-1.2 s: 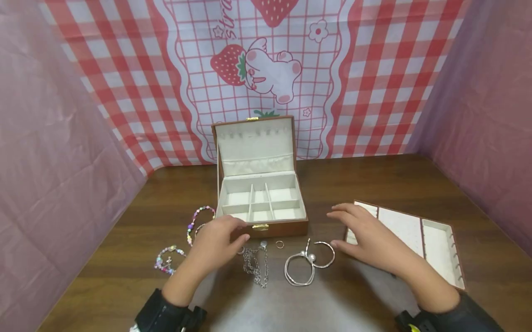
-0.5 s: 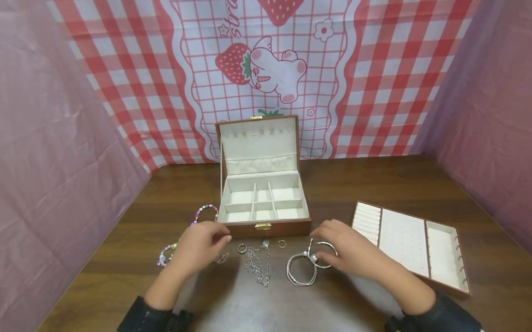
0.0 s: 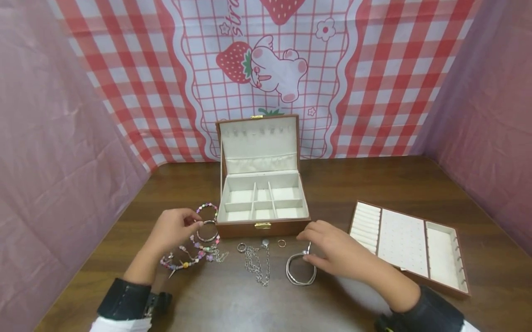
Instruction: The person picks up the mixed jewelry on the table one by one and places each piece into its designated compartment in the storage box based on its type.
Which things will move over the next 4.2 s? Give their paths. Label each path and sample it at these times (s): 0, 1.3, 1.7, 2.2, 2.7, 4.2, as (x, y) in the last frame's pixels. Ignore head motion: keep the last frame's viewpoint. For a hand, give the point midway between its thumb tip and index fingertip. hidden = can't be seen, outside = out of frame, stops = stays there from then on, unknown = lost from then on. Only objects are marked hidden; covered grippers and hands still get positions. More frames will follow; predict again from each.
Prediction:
colorful beaded necklace: (205, 227) (203, 226) (202, 224) (204, 216) (197, 196) (251, 194)
left hand: (207, 223) (205, 211) (204, 203) (205, 188) (203, 169) (240, 171)
right hand: (306, 247) (291, 251) (287, 251) (282, 250) (281, 242) (280, 196)

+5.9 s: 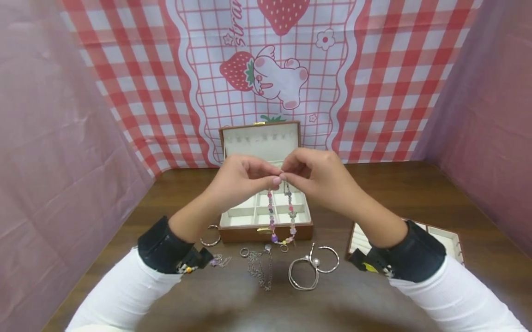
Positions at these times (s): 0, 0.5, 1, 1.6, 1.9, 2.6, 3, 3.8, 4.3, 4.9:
colorful beaded necklace: (282, 212) (270, 201) (251, 179) (239, 167) (239, 157) (239, 159) (242, 161) stops
left hand: (287, 179) (276, 168) (253, 144) (241, 132) (241, 129) (240, 130) (242, 135) (242, 138) (245, 139) (240, 159)
right hand: (288, 176) (291, 170) (310, 196) (310, 205) stops

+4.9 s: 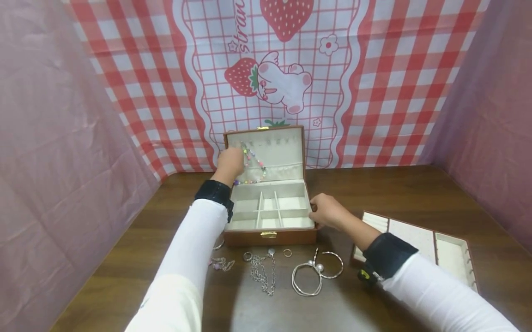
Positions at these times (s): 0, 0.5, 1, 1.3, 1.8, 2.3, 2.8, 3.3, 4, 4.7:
colorful beaded necklace: (250, 166) (253, 167) (254, 167) (255, 161) (255, 163) (254, 164) (254, 164) (252, 162) (249, 158) (248, 155)
left hand: (244, 163) (252, 170) (264, 172) (267, 176) (261, 180) (264, 182) (263, 183) (259, 183) (250, 171) (251, 161)
right hand: (314, 212) (314, 213) (315, 214) (315, 214) (316, 215) (316, 216) (315, 215) (316, 214) (300, 188) (273, 172)

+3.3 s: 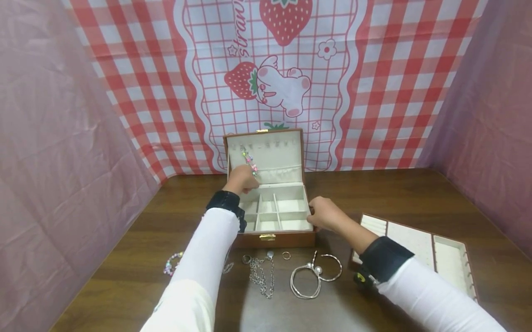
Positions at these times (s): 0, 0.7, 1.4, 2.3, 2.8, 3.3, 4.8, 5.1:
left hand: (258, 186) (250, 173) (250, 164) (256, 171) (253, 168) (253, 171) (258, 164) (254, 166)
right hand: (315, 216) (299, 190) (272, 174) (273, 180) stops

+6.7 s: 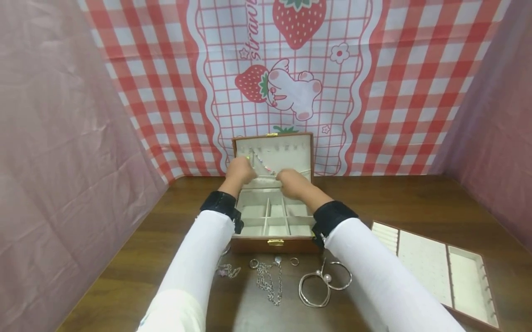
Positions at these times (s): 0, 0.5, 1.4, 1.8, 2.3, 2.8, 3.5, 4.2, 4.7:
silver twisted bangle: (225, 249) (225, 249) (225, 249) (225, 249) (219, 245) (221, 244) (206, 213) (279, 195) (291, 199)
left hand: (258, 176) (252, 175) (235, 215) (224, 228) (229, 238) (228, 245) (218, 213) (287, 194) (301, 197)
right hand: (285, 182) (296, 185) (312, 224) (313, 226) (312, 230) (313, 231) (316, 226) (303, 203) (302, 202)

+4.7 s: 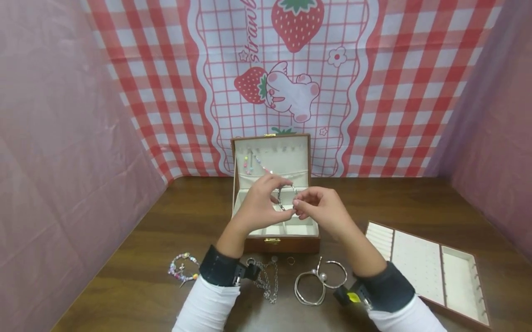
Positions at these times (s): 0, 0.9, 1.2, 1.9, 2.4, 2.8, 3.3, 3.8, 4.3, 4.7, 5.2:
silver twisted bangle: (288, 198) (300, 186) (302, 185) (278, 175) (258, 171) (253, 177) (251, 195) (250, 206) (252, 211) stops
left hand: (298, 197) (298, 196) (299, 193) (276, 179) (255, 172) (251, 173) (249, 190) (248, 196) (252, 198) (251, 198) (262, 190)
right hand: (299, 202) (312, 188) (312, 186) (321, 194) (319, 204) (317, 209) stops

